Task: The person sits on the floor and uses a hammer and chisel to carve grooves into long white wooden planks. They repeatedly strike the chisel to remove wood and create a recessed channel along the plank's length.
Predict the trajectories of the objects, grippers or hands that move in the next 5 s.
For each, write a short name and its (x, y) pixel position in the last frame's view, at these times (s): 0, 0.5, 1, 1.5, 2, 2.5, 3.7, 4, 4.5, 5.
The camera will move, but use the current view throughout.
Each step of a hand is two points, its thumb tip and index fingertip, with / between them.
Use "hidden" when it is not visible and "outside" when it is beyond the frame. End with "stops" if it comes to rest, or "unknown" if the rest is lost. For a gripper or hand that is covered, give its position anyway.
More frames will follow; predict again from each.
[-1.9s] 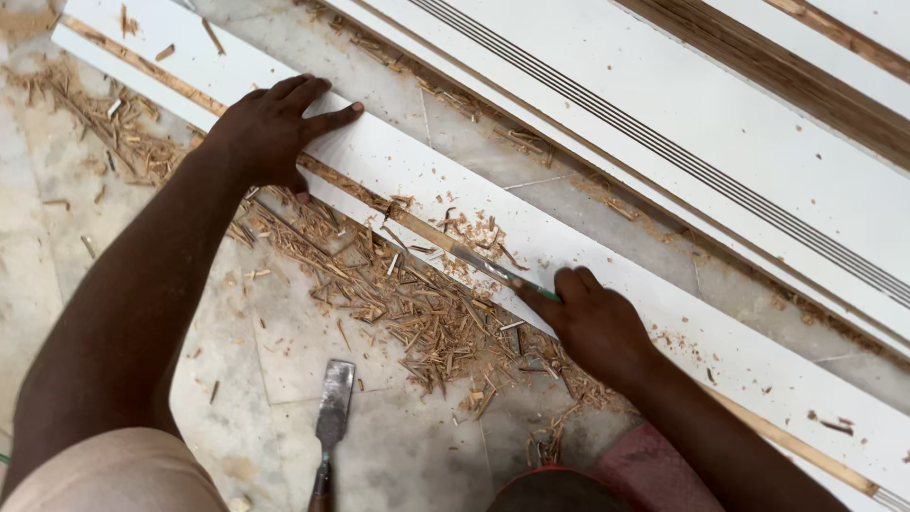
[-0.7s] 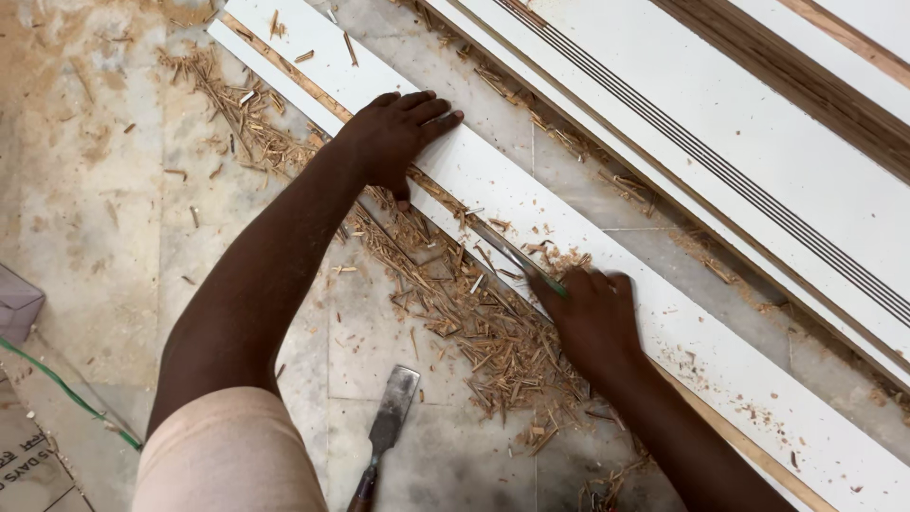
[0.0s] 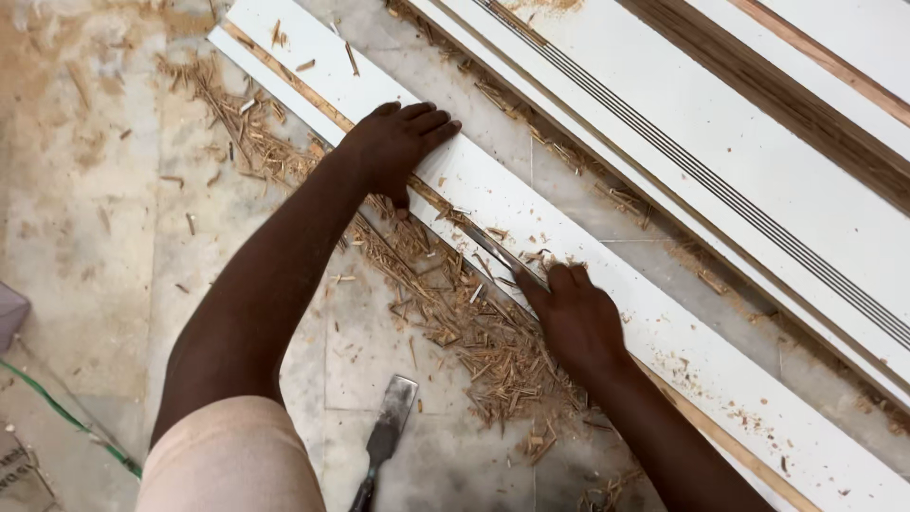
green-handled chisel: (526, 274) (482, 243) (487, 247) (503, 260) (474, 234) (799, 499) outside outside outside outside
left hand: (400, 222)/(457, 122) (397, 226)/(449, 121) (400, 226)/(449, 122) (400, 223)/(451, 123) (411, 229)/(456, 127) (400, 207)/(450, 128) outside outside (777, 493)/(870, 451) outside
right hand: (554, 304)/(518, 267) (498, 271)/(473, 239) (508, 275)/(477, 240) (524, 297)/(498, 263) (487, 262)/(468, 233) outside/(821, 503) outside outside outside outside

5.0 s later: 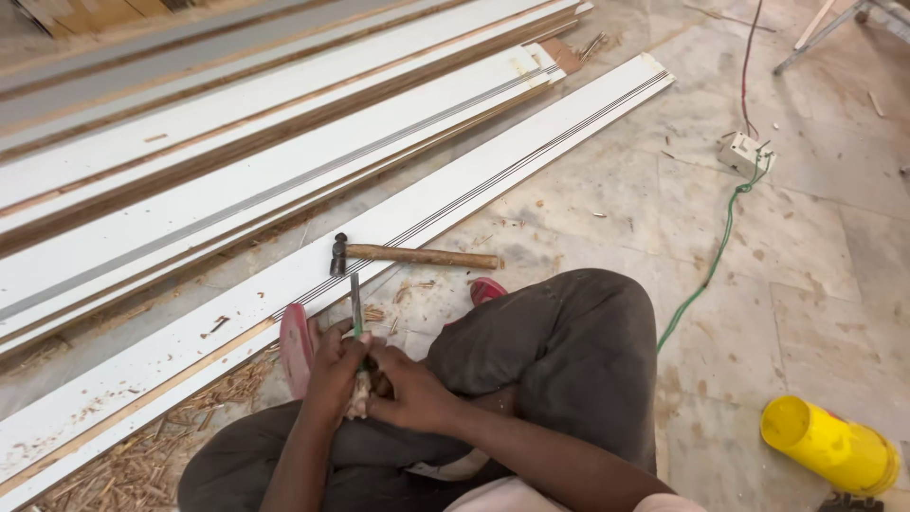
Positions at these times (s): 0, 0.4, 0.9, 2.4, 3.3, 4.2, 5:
green-handled chisel: (360, 344) (324, 365) (198, 401) (180, 352) (198, 332) (112, 423) (87, 486)
ball-peen hammer with wooden handle: (412, 256) (412, 256) (412, 256) (393, 294) (355, 324) (377, 387) (368, 359)
long white plank with chiseled groove: (299, 282) (299, 282) (299, 282) (299, 282) (299, 282) (299, 282) (269, 327)
left hand: (366, 337)/(361, 323) (326, 348)/(326, 333) (243, 394)/(231, 369) (222, 410)/(183, 347) (210, 324)/(208, 308) (120, 393)/(120, 402) (89, 457)/(89, 458)
right hand: (363, 400)/(364, 341) (363, 439)/(349, 385) (376, 389)/(362, 359) (420, 300)/(423, 291) (381, 347)/(384, 345) (387, 402)/(394, 404) (373, 383)/(386, 374)

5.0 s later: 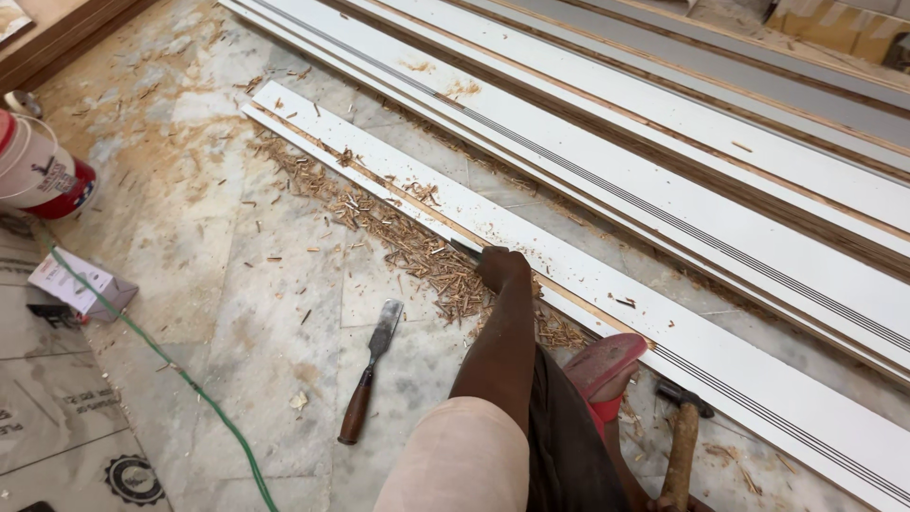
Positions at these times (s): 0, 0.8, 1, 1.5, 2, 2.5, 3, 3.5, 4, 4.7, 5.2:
green-handled chisel: (493, 265) (521, 247) (549, 251) (721, 320) (757, 322) (748, 322) (743, 315) (760, 336) (767, 340) stops
ball-peen hammer with wooden handle: (682, 448) (684, 472) (710, 485) (744, 479) stops
long white plank with chiseled groove: (657, 324) (682, 318) (752, 359) stops
left hand: (510, 255)/(509, 255) (537, 235)/(537, 225) (557, 238)/(556, 225) (695, 317)/(734, 304) (799, 347)/(753, 343) (782, 345)/(766, 319) (754, 331)/(751, 302) (767, 351)/(770, 323) (773, 356)/(764, 340) stops
right hand: (655, 462)/(667, 470) (666, 489)/(684, 483) (691, 504)/(711, 489) (722, 502)/(728, 486) (718, 497)/(728, 482) (720, 496)/(728, 481) (715, 497)/(727, 485) stops

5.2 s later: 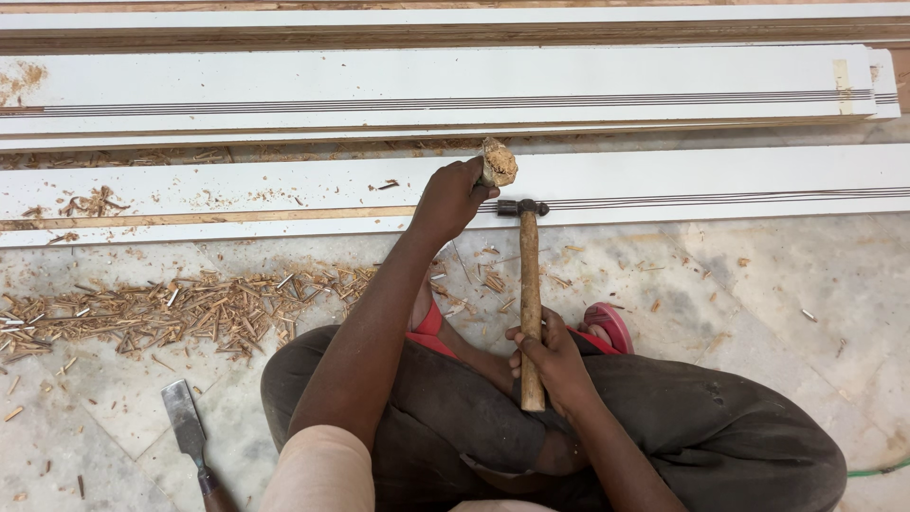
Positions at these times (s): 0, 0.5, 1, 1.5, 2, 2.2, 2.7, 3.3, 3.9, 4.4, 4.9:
ball-peen hammer with wooden handle: (530, 297) (530, 298) (580, 284) (572, 268) (607, 256) (668, 259) (675, 264) (736, 274) (582, 294) (705, 276) (700, 271)
left hand: (497, 189)/(483, 171) (498, 190)/(484, 174) (494, 189)/(480, 179) (492, 189)/(478, 181) (489, 187)/(475, 176) (488, 190)/(473, 183) (494, 196)/(483, 189) (497, 200)/(493, 188) (492, 197)/(491, 188) (490, 198)/(485, 187) (487, 194)/(480, 183)
right hand: (517, 335)/(526, 309) (518, 338)/(526, 311) (559, 348)/(562, 338) (564, 338)/(573, 336) (624, 328)/(635, 319) (645, 344)/(647, 340) (648, 349)/(647, 339) (643, 341)/(645, 334) (572, 342)/(575, 342) (640, 334)/(640, 328) (632, 338)/(633, 331)

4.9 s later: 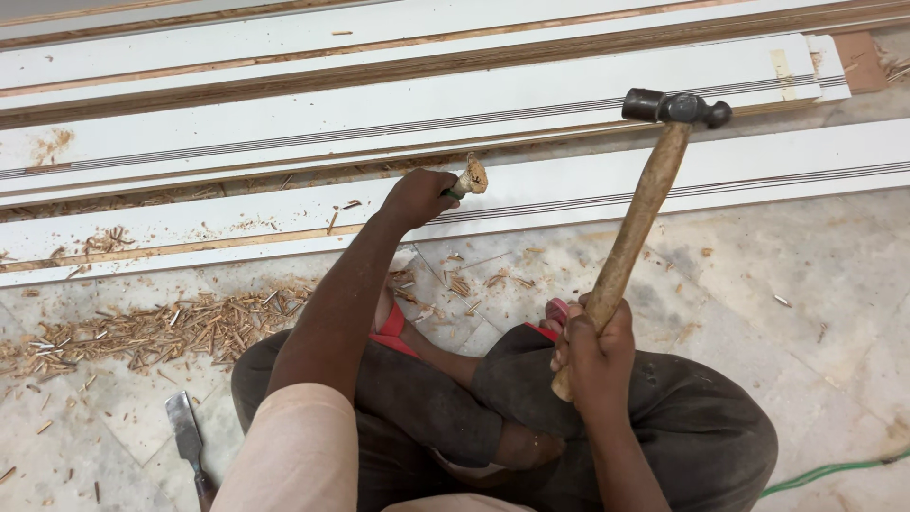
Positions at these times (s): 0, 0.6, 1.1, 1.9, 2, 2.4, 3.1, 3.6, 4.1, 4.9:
green-handled chisel: (454, 191) (456, 193) (451, 195) (441, 195) (436, 194) (433, 194) (404, 187) (399, 189) (416, 187) (431, 200)
ball-peen hammer with wooden handle: (626, 246) (574, 251) (530, 273) (600, 243) (509, 277) (545, 256) (535, 274) (519, 276) (493, 259) (501, 272)
left hand: (458, 204)/(452, 195) (457, 207)/(455, 197) (451, 206)/(451, 195) (443, 207)/(440, 196) (442, 206)/(439, 195) (431, 208)/(429, 199) (418, 193)/(406, 191) (415, 194)/(410, 189) (428, 198)/(413, 194) (434, 208)/(431, 197)
right hand: (570, 314)/(574, 308) (536, 311)/(541, 313) (523, 320)/(528, 322) (534, 302)/(541, 302) (505, 317)/(513, 318) (517, 310)/(523, 314) (515, 314)/(519, 316) (502, 322)/(507, 322) (498, 312)/(510, 304) (495, 319)/(503, 319)

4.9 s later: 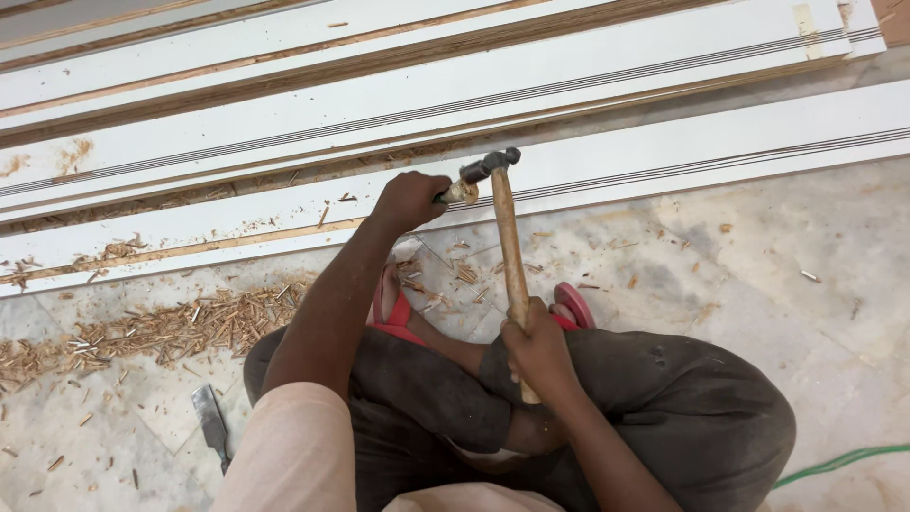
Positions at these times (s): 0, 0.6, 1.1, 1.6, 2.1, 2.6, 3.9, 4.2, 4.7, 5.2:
green-handled chisel: (444, 198) (440, 190) (441, 193) (439, 195) (433, 193) (432, 194) (432, 198) (421, 195) stops
ball-peen hammer with wooden handle: (513, 267) (583, 233) (512, 265) (514, 264) (544, 250) (613, 223) (509, 266) (558, 234) (560, 235) (503, 263)
left hand: (447, 206)/(443, 195) (447, 202)/(438, 193) (445, 203)/(437, 193) (442, 206)/(438, 196) (437, 209)/(431, 198) (439, 207)/(432, 196) (434, 211)/(430, 200) (426, 209)/(418, 199) stops
right hand: (509, 316)/(517, 315) (553, 301)/(556, 289) (512, 319)/(518, 314) (507, 318)/(512, 315) (529, 310)/(535, 306) (571, 289)/(577, 283) (508, 320)/(514, 315) (535, 302)/(541, 295) (539, 300)/(543, 288) (497, 314)/(501, 311)

